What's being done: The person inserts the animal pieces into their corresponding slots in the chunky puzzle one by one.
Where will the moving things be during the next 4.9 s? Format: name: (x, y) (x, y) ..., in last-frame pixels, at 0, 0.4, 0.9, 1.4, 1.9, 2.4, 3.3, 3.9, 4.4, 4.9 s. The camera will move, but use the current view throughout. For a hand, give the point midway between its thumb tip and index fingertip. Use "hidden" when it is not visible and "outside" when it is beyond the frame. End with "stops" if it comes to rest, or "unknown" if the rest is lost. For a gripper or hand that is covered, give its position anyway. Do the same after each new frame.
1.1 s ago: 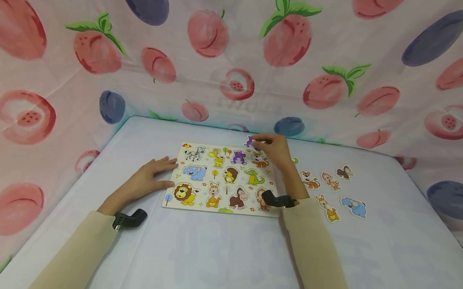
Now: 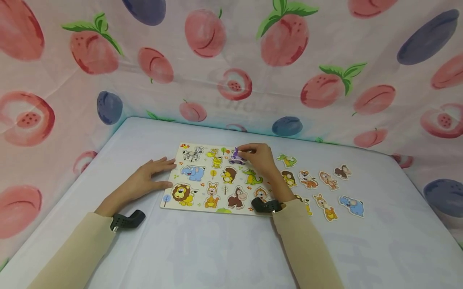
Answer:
right hand: (239, 151) (239, 153) (238, 154) (238, 154) (237, 155) (237, 155) (248, 145) (276, 148) (297, 160) (307, 168)

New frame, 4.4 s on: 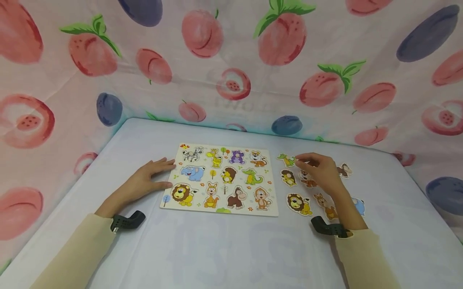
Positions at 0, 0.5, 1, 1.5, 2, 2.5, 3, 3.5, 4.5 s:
orange tiger puzzle piece: (308, 179) (308, 179) (308, 179) (308, 179) (308, 177) (307, 177) (307, 176) (306, 173) (286, 161)
right hand: (297, 159) (307, 167) (307, 175) (308, 177) (307, 178) (307, 178) (307, 177) (306, 172) (286, 160)

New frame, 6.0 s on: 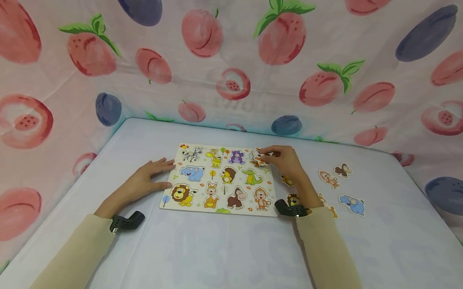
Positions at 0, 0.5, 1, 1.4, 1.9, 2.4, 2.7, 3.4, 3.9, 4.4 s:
right hand: (261, 155) (259, 156) (257, 157) (257, 157) (257, 157) (257, 157) (257, 158) (257, 158) (267, 146) (279, 143)

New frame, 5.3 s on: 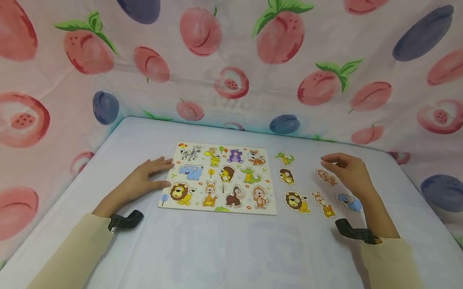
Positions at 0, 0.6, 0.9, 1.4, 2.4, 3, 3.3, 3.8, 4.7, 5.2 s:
blue elephant puzzle piece: (349, 202) (349, 202) (349, 202) (350, 202) (349, 201) (348, 199) (346, 193) (336, 185) (302, 172) (284, 167)
right hand: (323, 160) (343, 182) (349, 191) (351, 196) (348, 198) (349, 194) (347, 190) (336, 181) (302, 169) (284, 165)

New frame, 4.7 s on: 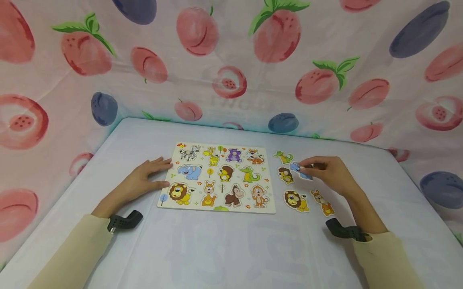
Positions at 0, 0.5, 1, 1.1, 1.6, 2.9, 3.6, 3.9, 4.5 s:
blue elephant puzzle piece: (301, 170) (283, 166) (265, 165) (262, 165) (247, 164) (210, 166) (195, 167) (190, 168) (188, 171)
right hand: (301, 168) (283, 164) (265, 163) (262, 163) (248, 162) (209, 163) (195, 164) (190, 165) (188, 168)

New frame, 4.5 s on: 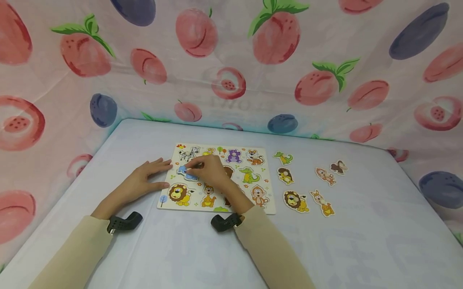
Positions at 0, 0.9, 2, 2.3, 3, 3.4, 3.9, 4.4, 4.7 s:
right hand: (188, 169) (188, 170) (198, 156) (210, 152) (245, 154) (263, 153) (278, 160) (285, 167) (285, 170)

